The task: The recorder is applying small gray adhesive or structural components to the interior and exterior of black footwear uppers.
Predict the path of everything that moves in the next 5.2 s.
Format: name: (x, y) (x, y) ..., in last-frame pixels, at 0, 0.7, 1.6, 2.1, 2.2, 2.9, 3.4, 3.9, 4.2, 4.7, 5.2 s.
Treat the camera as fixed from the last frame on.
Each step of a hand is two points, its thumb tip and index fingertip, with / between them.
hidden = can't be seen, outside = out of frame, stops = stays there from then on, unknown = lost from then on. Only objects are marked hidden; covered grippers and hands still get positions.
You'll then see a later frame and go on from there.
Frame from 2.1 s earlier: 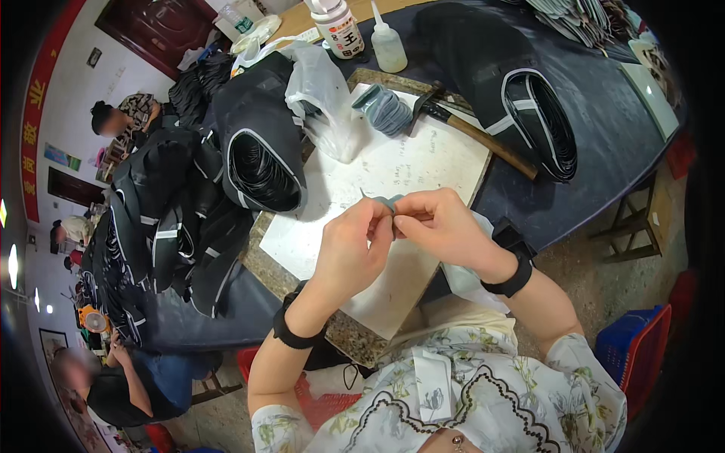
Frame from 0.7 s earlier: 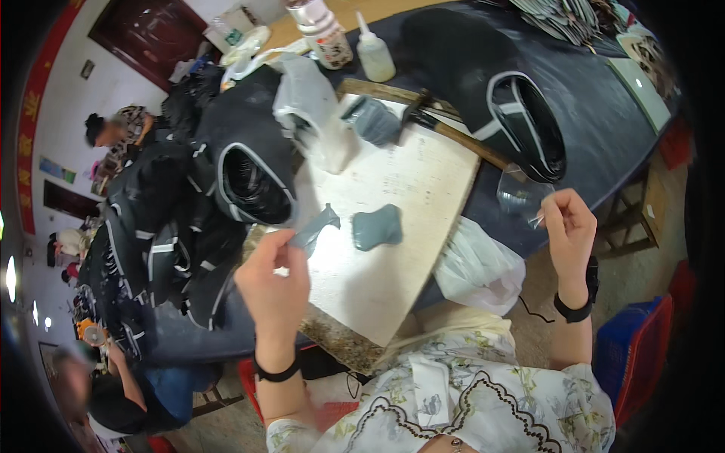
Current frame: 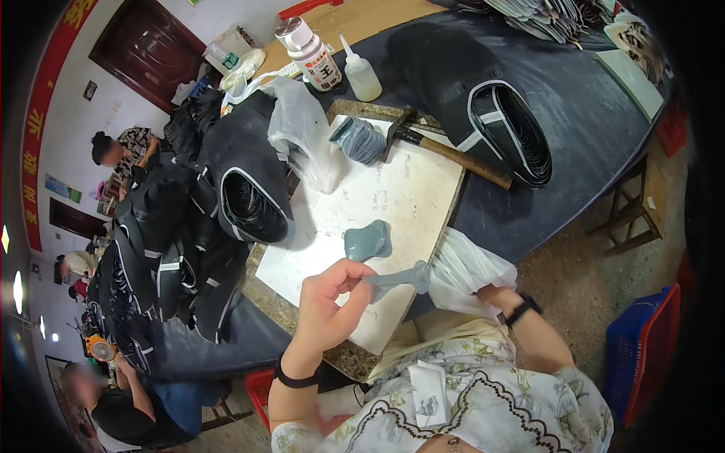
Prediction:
gray adhesive heel patch: (399, 279) (413, 278) (432, 270) (464, 257) (478, 250) (496, 280) (558, 251) (557, 244) (527, 242) (463, 295) (477, 261)
black shoe upper with gray trim: hidden hidden hidden hidden hidden hidden (511, 106) (543, 123) (407, 178) (332, 230) (336, 257)
left hand: (368, 281)/(373, 278) (394, 286)/(395, 264) (406, 253)/(407, 261) (451, 243)/(445, 246) (473, 236)/(466, 233) (520, 214)/(514, 212) (544, 185)/(547, 180) (509, 140)/(501, 135) (413, 168)/(404, 159) (379, 232)/(371, 229) (383, 255)/(389, 228)
right hand: (469, 280)/(471, 279) (447, 283)/(442, 274) (462, 248)/(456, 248) (481, 252)/(479, 242) (486, 253)/(484, 244) (513, 275)/(515, 249) (575, 240)/(571, 238) (574, 226)/(569, 228) (551, 226)/(544, 230) (489, 269)/(485, 280) (493, 233)/(487, 238)

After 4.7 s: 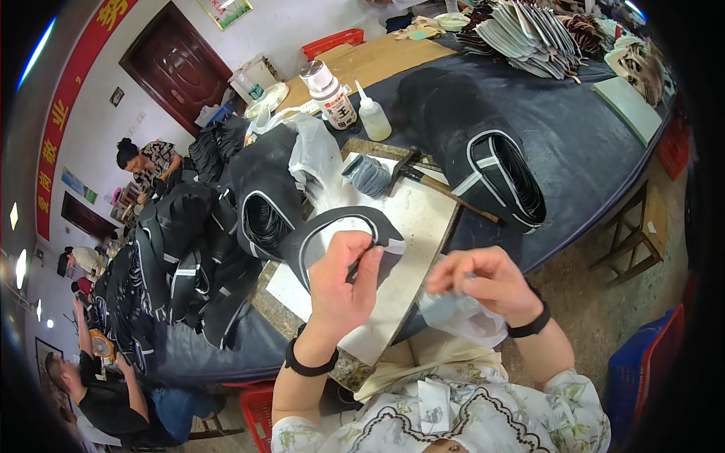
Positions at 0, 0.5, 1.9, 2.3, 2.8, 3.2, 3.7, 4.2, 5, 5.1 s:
gray adhesive heel patch: (445, 306) (462, 280) (413, 312) (421, 312) (406, 275) (405, 286) (399, 293) (389, 306) (406, 314) (408, 316)
black shoe upper with gray trim: (338, 243) (340, 270) (349, 269) (350, 275) (344, 266) (346, 270) (351, 269) (358, 274) stops
left hand: (376, 248)/(369, 245) (380, 272)/(386, 248) (402, 298)/(402, 291) (411, 306)/(409, 301) (390, 297)/(371, 252) (363, 293)/(371, 263) (381, 292)/(356, 262) (366, 309)/(343, 269) (397, 315)/(384, 277) (400, 317)/(387, 279)
right hand: (468, 283)/(465, 293) (477, 256)/(472, 260) (431, 295)/(432, 289) (425, 307)/(430, 302) (423, 260)/(419, 260) (419, 266)/(418, 269) (418, 271)/(419, 277) (413, 289)/(419, 290) (423, 289)/(423, 279) (418, 296)/(420, 287)

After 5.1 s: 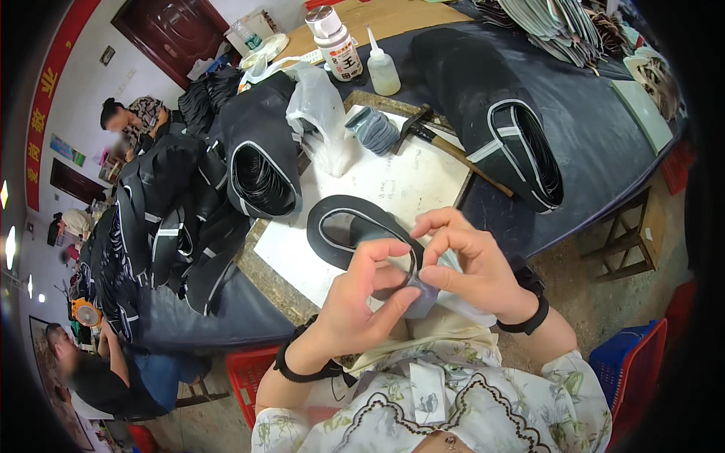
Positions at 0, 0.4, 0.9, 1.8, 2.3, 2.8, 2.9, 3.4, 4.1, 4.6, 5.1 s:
gray adhesive heel patch: (418, 294) (413, 305) (392, 298) (392, 321) (353, 234) (355, 260) (355, 264) (358, 261) (361, 266) (377, 267) (391, 289)
black shoe upper with gray trim: (362, 238) (358, 234) (349, 238) (351, 247) (334, 215) (335, 222) (334, 224) (335, 221) (345, 224) (343, 248) (351, 251)
left hand: (408, 294)/(397, 249) (409, 292)/(407, 249) (379, 298)/(370, 305) (382, 306)/(374, 293) (345, 252)/(349, 246) (331, 276)/(337, 239) (332, 279)/(336, 242) (334, 282)/(331, 241) (332, 279)/(338, 241) (378, 284)/(382, 256) (396, 318)/(396, 292)
right hand: (432, 273)/(435, 262) (421, 298)/(403, 241) (402, 313)/(395, 292) (412, 312)/(407, 309) (427, 245)/(414, 251) (401, 260)/(391, 275) (399, 260)/(389, 276) (398, 262)/(386, 286) (397, 267)/(403, 268) (418, 271)/(424, 271) (417, 262)/(410, 252)

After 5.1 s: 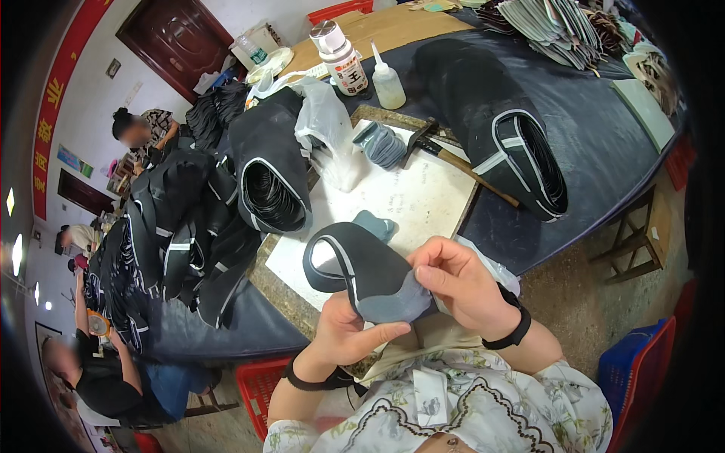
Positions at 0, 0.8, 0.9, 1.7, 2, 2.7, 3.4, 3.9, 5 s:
gray adhesive heel patch: (399, 301) (396, 310) (395, 308) (379, 279) (384, 285) (388, 299) (407, 352) hidden hidden
black shoe upper with gray trim: (360, 266) (379, 245) (379, 243) (369, 235) (370, 239) (379, 241) (348, 252) (273, 163) (273, 163)
left hand: (404, 328)/(404, 304) (365, 291)/(384, 273) (367, 293)/(385, 276) (390, 285)/(391, 272) (406, 315)/(402, 289) (367, 278)/(377, 300) (275, 223)/(321, 213) (253, 186)/(219, 188) (383, 233)/(381, 225)
right hand: (424, 275)/(416, 265) (402, 277)/(390, 282) (401, 276)/(390, 283) (402, 271)/(411, 288) (411, 277)/(401, 283) (394, 297)/(379, 281) (399, 332)/(324, 313) (298, 227)/(322, 176) (414, 254)/(409, 251)

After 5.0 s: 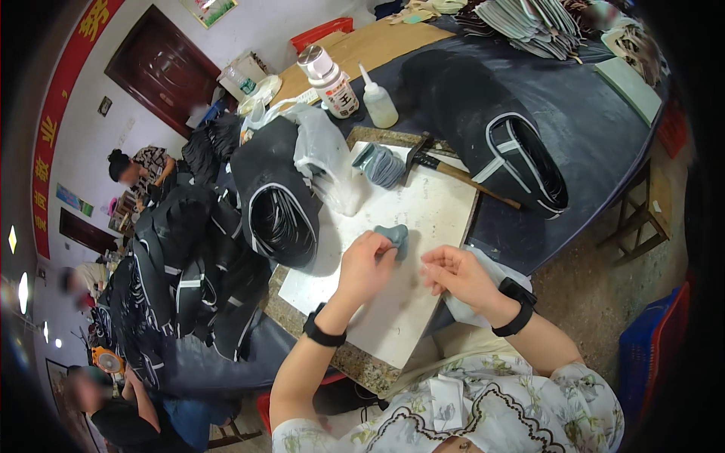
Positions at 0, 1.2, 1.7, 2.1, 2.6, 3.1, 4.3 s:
gray adhesive heel patch: (392, 238) (400, 279) (414, 274) (512, 250) (551, 248) (533, 227) (439, 286)
black shoe upper with gray trim: hidden hidden hidden hidden (510, 133) (369, 151) (375, 252)
left hand: (392, 251)/(389, 244) (396, 304)/(390, 293) (392, 282)/(389, 279) (506, 225)/(515, 210) (545, 213)/(546, 209) (398, 219)/(404, 206) (398, 293)/(420, 283)
right hand: (425, 268)/(420, 266) (415, 285)/(412, 283) (419, 281)/(412, 274) (506, 253)/(504, 249) (552, 248)/(547, 252) (534, 234)/(529, 231) (441, 293)/(446, 289)

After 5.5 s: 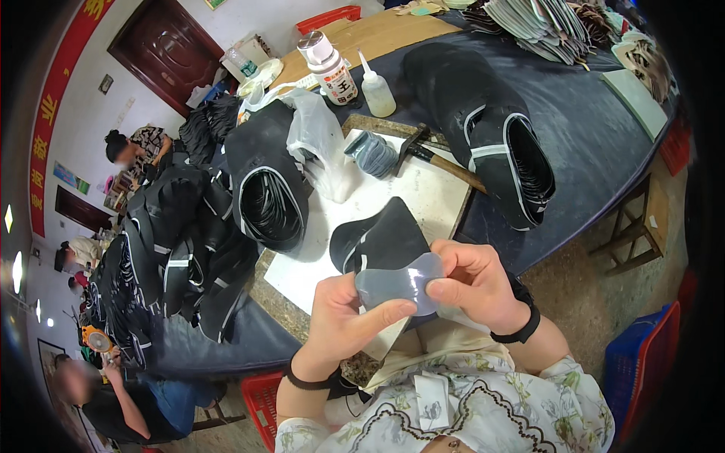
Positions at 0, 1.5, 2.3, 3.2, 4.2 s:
gray adhesive heel patch: (399, 285) (402, 240) (395, 241) (401, 258) (388, 253)
black shoe upper with gray trim: (379, 247) (355, 258) (349, 264) (352, 280) (367, 286)
left hand: (410, 311)/(405, 284) (405, 280)/(407, 275) (403, 274)/(404, 269) (390, 274)/(395, 265) (372, 282)/(375, 267)
right hand: (431, 290)/(442, 292) (427, 272)/(424, 257) (424, 265)/(426, 260) (442, 259)/(444, 262) (468, 310)/(465, 303)

